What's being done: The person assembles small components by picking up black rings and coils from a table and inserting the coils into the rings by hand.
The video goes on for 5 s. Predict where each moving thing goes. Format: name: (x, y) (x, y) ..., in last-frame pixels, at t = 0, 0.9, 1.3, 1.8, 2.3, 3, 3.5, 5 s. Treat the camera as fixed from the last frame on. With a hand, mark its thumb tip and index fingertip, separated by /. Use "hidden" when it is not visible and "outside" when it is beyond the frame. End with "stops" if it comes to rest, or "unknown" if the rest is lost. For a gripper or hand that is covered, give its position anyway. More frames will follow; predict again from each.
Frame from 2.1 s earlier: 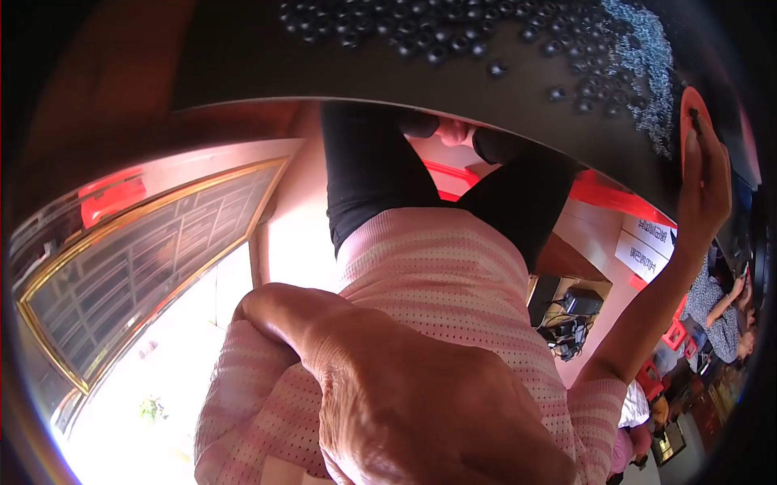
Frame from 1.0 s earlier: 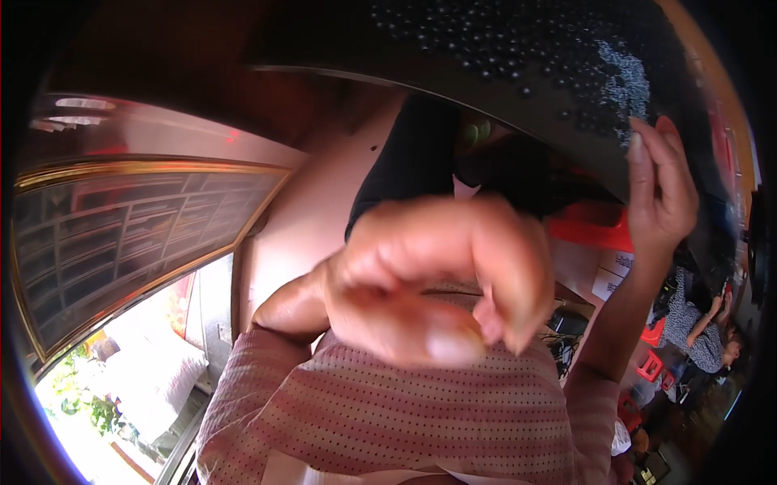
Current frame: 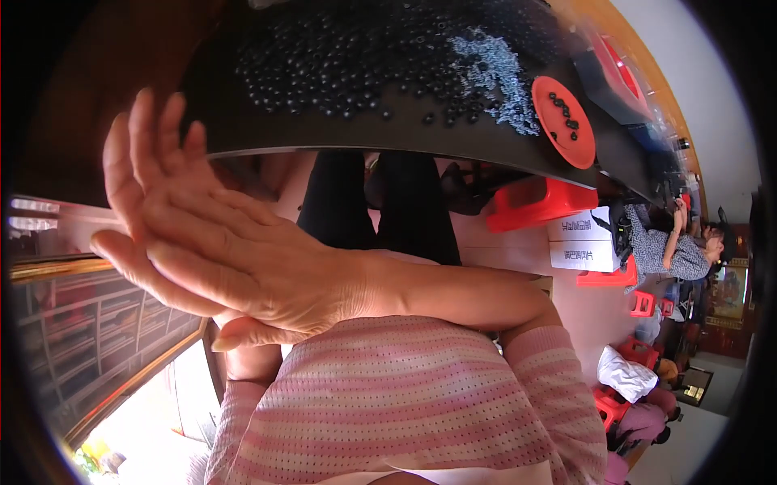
left hand: (87, 237)/(118, 108) (412, 194)/(390, 200) (409, 147)/(413, 158) (430, 114)/(446, 134) (414, 99)/(428, 103) (433, 107)/(433, 116) (430, 101)/(429, 121) unknown
right hand: (181, 245)/(184, 137) (447, 127)/(446, 117) (437, 125)/(445, 110) (447, 128)/(447, 110) (433, 130)/(431, 99) (432, 74)/(432, 64) (450, 75)/(433, 59) (489, 88)/(484, 81)

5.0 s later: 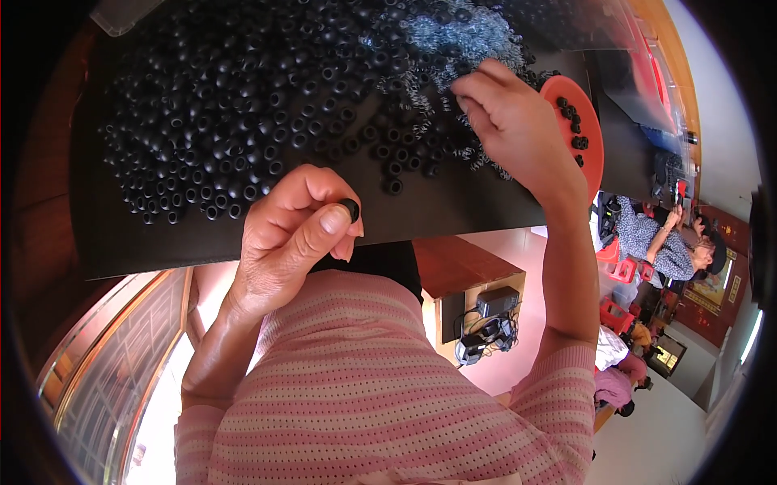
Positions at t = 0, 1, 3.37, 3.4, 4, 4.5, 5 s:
black rounded ring shell: hidden (322, 194) (352, 209) (353, 209) (335, 214) (327, 205) (339, 211)
small metal coil spring: hidden (375, 152) hidden hidden hidden (329, 204) (344, 210)
small black ring insert: hidden hidden (344, 80) (345, 79) (351, 126) (359, 188) (354, 206)
right hand: (471, 102)/(466, 91) (379, 162)/(355, 136) (361, 88)/(355, 76) (361, 86)/(352, 73) (347, 125)/(332, 114) (362, 200)/(351, 182) (368, 206)/(353, 199)

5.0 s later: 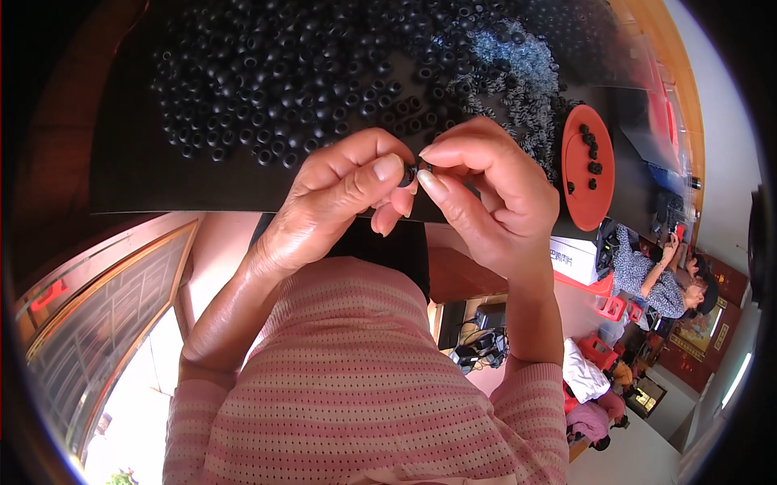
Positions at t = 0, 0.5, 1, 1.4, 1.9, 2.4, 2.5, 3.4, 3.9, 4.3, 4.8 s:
black rounded ring shell: (406, 173) (407, 175) (408, 188) (402, 202) (410, 211) (410, 210) (410, 216) (420, 216) (420, 222) (415, 225) (410, 225)
small black ring insert: (426, 167) (412, 173) (413, 194) hidden hidden hidden hidden hidden hidden hidden hidden
left hand: (391, 148)/(415, 174) (395, 150)/(415, 179) (389, 163)/(405, 193) (393, 174)/(384, 213) (403, 178)/(386, 224) (412, 178)/(387, 227) (408, 183)/(384, 228) (423, 185)/(408, 227) (427, 194)/(404, 233) (421, 192)/(402, 236) (414, 194)/(404, 230)
right hand: (436, 172)/(431, 159) (428, 181)/(424, 168) (405, 207)/(401, 157) (395, 216)/(399, 181) (405, 219)/(409, 193) (397, 225)/(408, 200) (399, 227)/(418, 207) (419, 222)/(424, 206) (419, 223)/(430, 211) (418, 224)/(439, 220) (416, 217)/(445, 221)

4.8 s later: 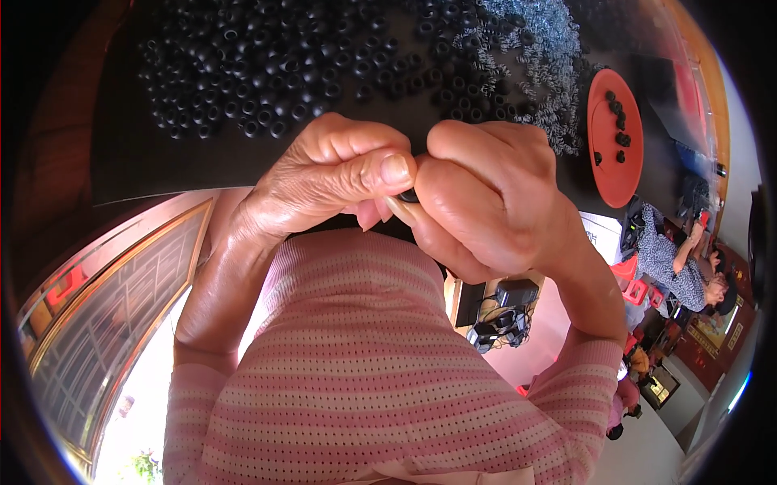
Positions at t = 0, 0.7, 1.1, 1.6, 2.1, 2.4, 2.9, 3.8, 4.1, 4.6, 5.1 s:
black rounded ring shell: (409, 194) (417, 141) (404, 112) (389, 106) (391, 116) (387, 95) (416, 108) (422, 130) (417, 137) (406, 120) (399, 122)
small black ring insert: hidden (431, 142) (416, 113) (397, 97) (406, 102) (411, 105) (419, 110) (431, 122) (428, 121) (424, 119) (414, 120)
left hand: (410, 158)/(403, 200) (397, 116)/(409, 142) (372, 105)/(409, 115) (364, 107)/(402, 110) (380, 116)/(395, 139) (374, 98)/(398, 110) (383, 102)/(413, 107) (403, 95)/(422, 130) (408, 113)/(416, 137) (386, 87)/(406, 113) (397, 98)/(400, 120)
right hand: (419, 186)/(451, 190) (416, 152)/(427, 127) (416, 126)/(420, 103) (416, 97)/(409, 91) (418, 108)/(416, 106) (434, 102)/(427, 86) (413, 132)/(433, 91) (450, 127)/(449, 113) (440, 136)/(448, 126) (434, 129)/(436, 109) (425, 128)/(432, 115)

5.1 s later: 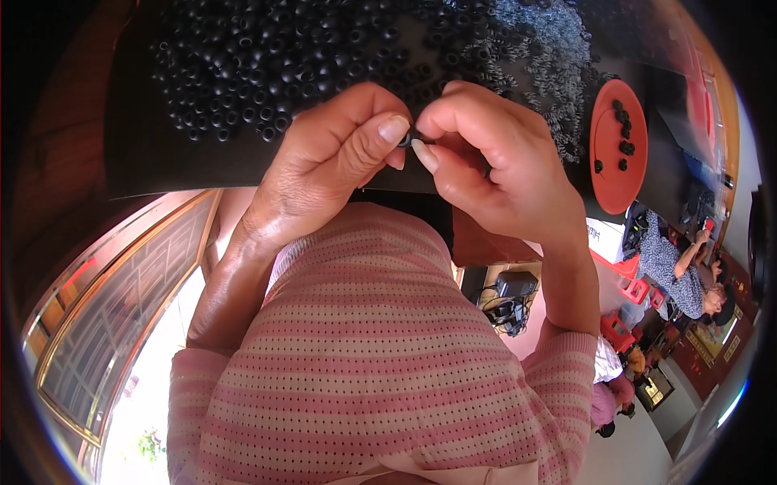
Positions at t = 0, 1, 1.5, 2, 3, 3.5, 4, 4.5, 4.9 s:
black rounded ring shell: (406, 137) (402, 107) (397, 116) (387, 90) (393, 100) (375, 76) (372, 83) (381, 97) (377, 101)
small black ring insert: (419, 136) hidden hidden (405, 98) (403, 99) (383, 69) (386, 77) (396, 95) (395, 95)
left hand: (404, 117)/(406, 132) (402, 115)/(391, 116) (389, 118)/(388, 128) (375, 82)/(394, 101) (377, 90)/(399, 101) (355, 65)/(384, 94) (348, 69)/(382, 98) (353, 76)/(391, 104) (347, 76)/(390, 102)
right hand: (429, 142)/(435, 133) (406, 106)/(431, 127) (411, 131)/(427, 140) (422, 114)/(431, 123) (416, 109)/(427, 120) (402, 82)/(383, 57) (405, 85)/(401, 70) (413, 101)/(404, 81) (410, 95)/(405, 78)

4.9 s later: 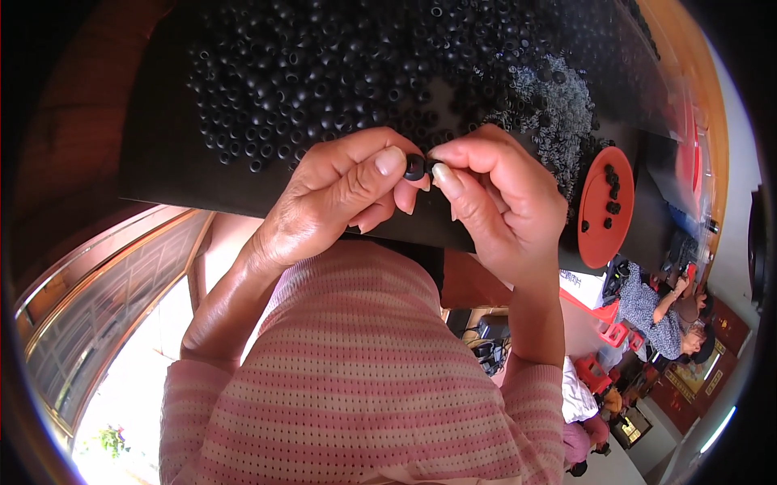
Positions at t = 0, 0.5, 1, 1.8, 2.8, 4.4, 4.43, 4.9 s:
black rounded ring shell: (414, 167) (418, 164) (422, 192) (434, 208) (427, 207) hidden hidden hidden
left hand: (396, 144)/(421, 167) (408, 134)/(423, 160) (419, 153)/(418, 205) (439, 183)/(415, 215) (429, 173)/(408, 225) (409, 170)/(415, 204) (410, 169)/(414, 202) (415, 178)/(413, 210)
right hand: (443, 167)/(442, 153) (437, 173)/(444, 156) (417, 210)/(424, 164) (424, 221)/(441, 185) (420, 219)/(438, 190) (422, 191)/(442, 196) (423, 191)/(439, 194) (431, 202)/(441, 198)

